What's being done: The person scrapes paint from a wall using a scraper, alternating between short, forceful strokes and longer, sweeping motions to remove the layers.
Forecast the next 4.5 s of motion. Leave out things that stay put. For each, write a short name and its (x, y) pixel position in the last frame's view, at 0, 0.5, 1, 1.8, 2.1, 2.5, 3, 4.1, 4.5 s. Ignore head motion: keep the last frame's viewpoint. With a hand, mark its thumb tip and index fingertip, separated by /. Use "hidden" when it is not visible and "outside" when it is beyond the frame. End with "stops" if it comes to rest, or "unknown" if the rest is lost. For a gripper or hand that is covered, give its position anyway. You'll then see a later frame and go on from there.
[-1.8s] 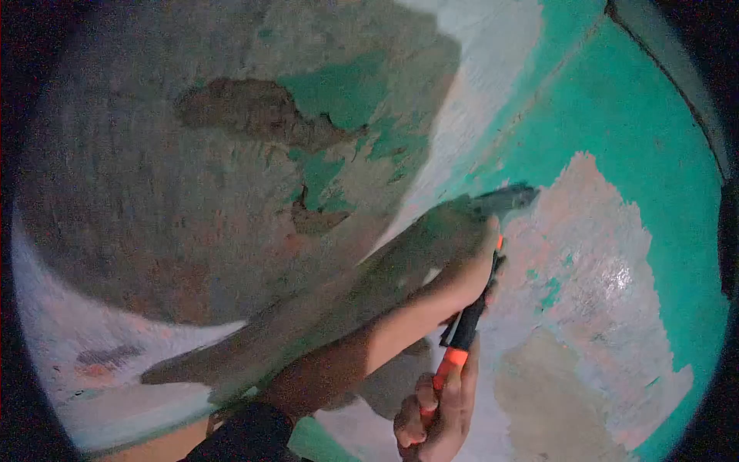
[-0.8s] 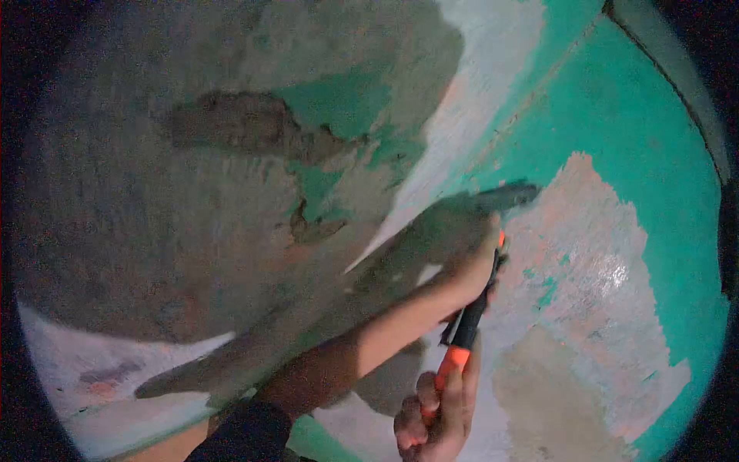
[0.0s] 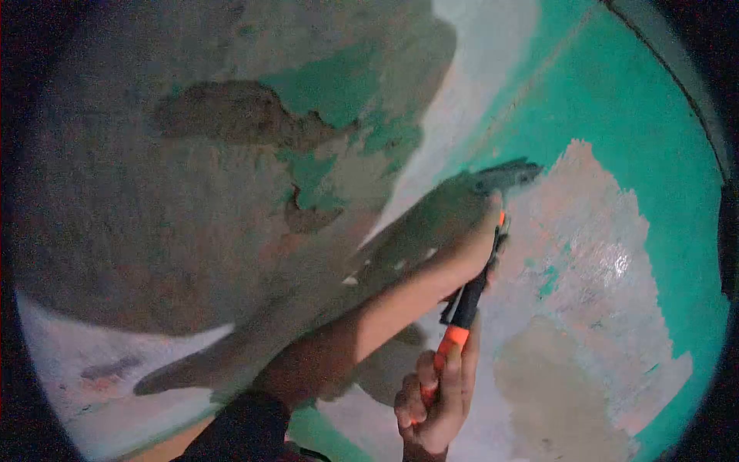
paint scraper with orange and black handle: (476, 284) (488, 308) (485, 305) (481, 287) (483, 284) (480, 294) (486, 296) (479, 286) (481, 286)
left hand: (497, 197)/(500, 241) (512, 223)/(507, 264) (507, 224)/(505, 265) (496, 198)/(499, 251) (497, 201)/(500, 254) (499, 207)/(500, 257) (505, 211)/(507, 255) (506, 199)/(507, 248) (502, 207)/(504, 253)
right hand: (462, 355)/(472, 323) (475, 384)/(472, 349) (459, 377)/(475, 345) (441, 371)/(468, 337) (448, 364)/(474, 330) (445, 378)/(469, 341) (453, 383)/(478, 343) (431, 371)/(467, 337) (435, 368)/(467, 334)

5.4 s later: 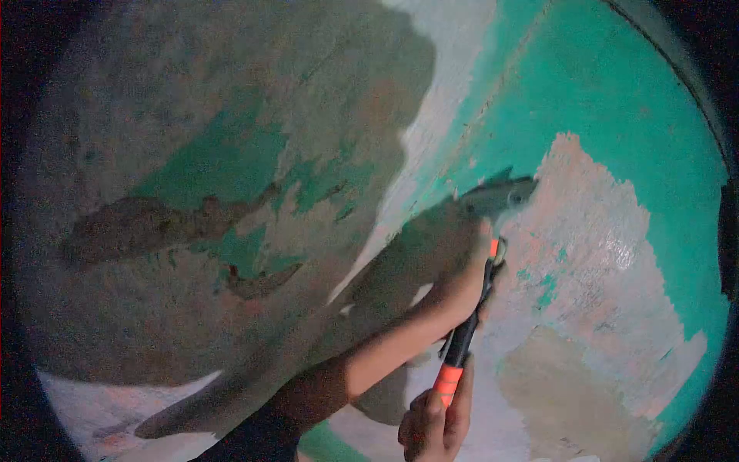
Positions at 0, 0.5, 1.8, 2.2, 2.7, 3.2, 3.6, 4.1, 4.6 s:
paint scraper with orange and black handle: (473, 312) (472, 315) (484, 315) (487, 306) (457, 337) (425, 353) (440, 351) (460, 342) (486, 329)
left hand: (488, 220)/(497, 268) (481, 221)/(497, 268) (471, 212)/(500, 269) (477, 210)/(503, 263) (468, 264)/(470, 297) (440, 299)/(438, 319) (448, 287)/(445, 307) (456, 284)/(459, 303) (471, 273)/(477, 291)
right hand: (438, 401)/(469, 359) (442, 405)/(471, 362) (469, 405)/(490, 359) (471, 407)/(490, 361) (421, 419)/(452, 384) (441, 427)/(407, 414) (448, 426)/(446, 397) (483, 429)/(481, 394) (514, 410)/(520, 376)

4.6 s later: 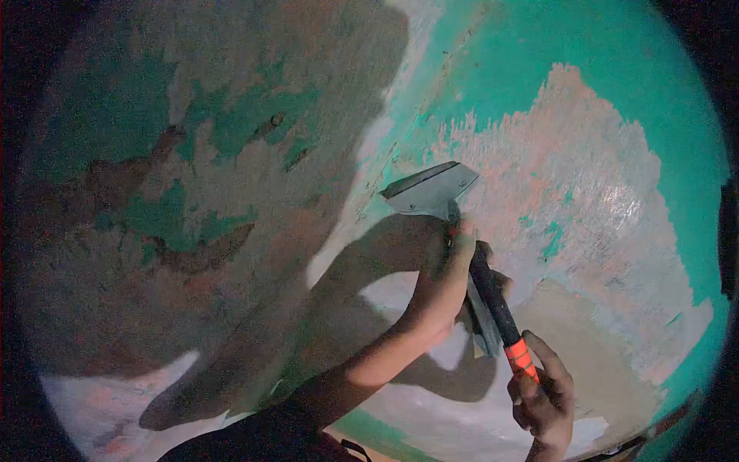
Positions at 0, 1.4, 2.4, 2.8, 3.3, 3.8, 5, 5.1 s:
paint scraper with orange and black handle: (487, 286) (499, 291) (511, 278) (508, 272) (507, 278) (519, 271) (507, 267) (506, 263)
left hand: (465, 220)/(474, 242) (470, 209)/(489, 247) (480, 189)/(492, 211) (476, 192)/(490, 219) (472, 188)/(488, 220) (478, 177)/(498, 219) (471, 178)/(487, 213) (469, 176)/(488, 215)
right hand: (523, 382)/(527, 339) (550, 394)/(543, 343) (575, 380)/(563, 338) (569, 381)/(556, 323) (572, 387)/(561, 331) (584, 379)/(569, 331) (572, 379)/(561, 325) (579, 383)/(565, 326)

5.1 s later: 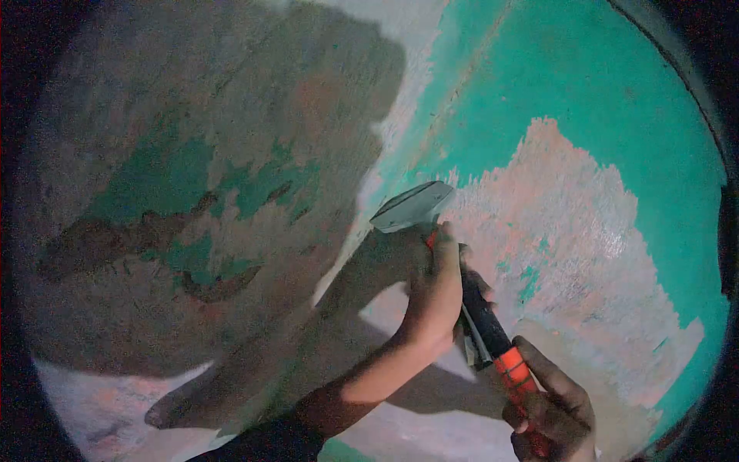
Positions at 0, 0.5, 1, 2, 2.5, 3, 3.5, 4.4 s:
paint scraper with orange and black handle: (476, 307) (471, 316) (484, 306) (450, 329) (458, 335) (431, 346) (424, 362) (445, 343)
left hand: (447, 230)/(464, 264) (446, 237)/(459, 271) (456, 225)/(472, 256) (457, 249)/(454, 279) (464, 255)/(464, 286) (430, 290)/(432, 307) (413, 307)/(420, 322) (423, 280)/(434, 302)
right hand: (543, 409)/(530, 361) (514, 430)/(512, 371) (544, 407)/(533, 352) (464, 427)/(467, 381) (469, 419)/(471, 381) (452, 426)/(456, 392) (454, 440)/(463, 408) (502, 430)/(495, 389)

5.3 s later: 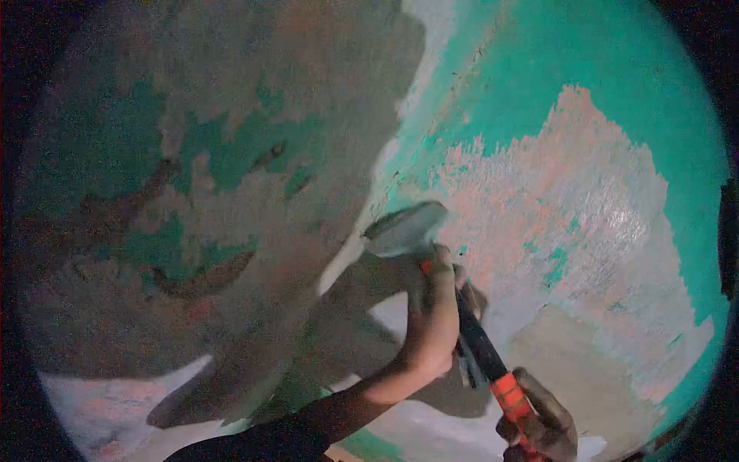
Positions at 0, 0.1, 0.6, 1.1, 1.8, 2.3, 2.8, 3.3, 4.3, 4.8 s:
paint scraper with orange and black handle: (471, 330) (473, 332) (478, 327) (480, 318) (478, 320) (486, 318) (490, 318) (482, 327) (460, 327) (454, 316)
left hand: (445, 257)/(457, 278) (445, 249)/(457, 271) (447, 245)/(459, 268) (452, 239)/(464, 259) (456, 238)/(463, 258) (463, 238)/(468, 258) (468, 236)/(475, 255) (467, 237)/(472, 274) (471, 247)/(465, 264) (482, 253)/(480, 265)
right hand: (542, 427)/(524, 393) (539, 423)/(523, 386) (539, 422)/(532, 374) (559, 424)/(531, 386) (546, 423)/(527, 379) (547, 423)/(533, 373) (557, 441)/(543, 391) (524, 450)/(520, 390) (465, 422)/(485, 380) (441, 400)/(427, 365)

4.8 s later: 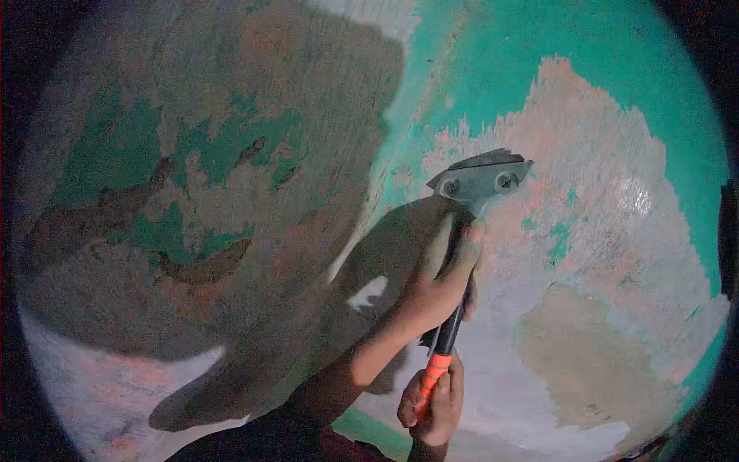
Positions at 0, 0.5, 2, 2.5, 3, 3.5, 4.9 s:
paint scraper with orange and black handle: (457, 296) (446, 300) (459, 307) (468, 304) (483, 310) stops
left hand: (477, 230)/(479, 244) (474, 226)/(474, 234) (485, 258)/(469, 243) (489, 263)/(480, 249) (498, 236)/(497, 256) (500, 225)/(504, 242) (503, 230)/(509, 244)
right hand: (450, 381)/(438, 348) (425, 374)/(436, 344) (462, 387)/(431, 371) (466, 380)/(461, 346) (468, 407)/(482, 361) (471, 409)/(489, 366) (470, 412)/(488, 366)

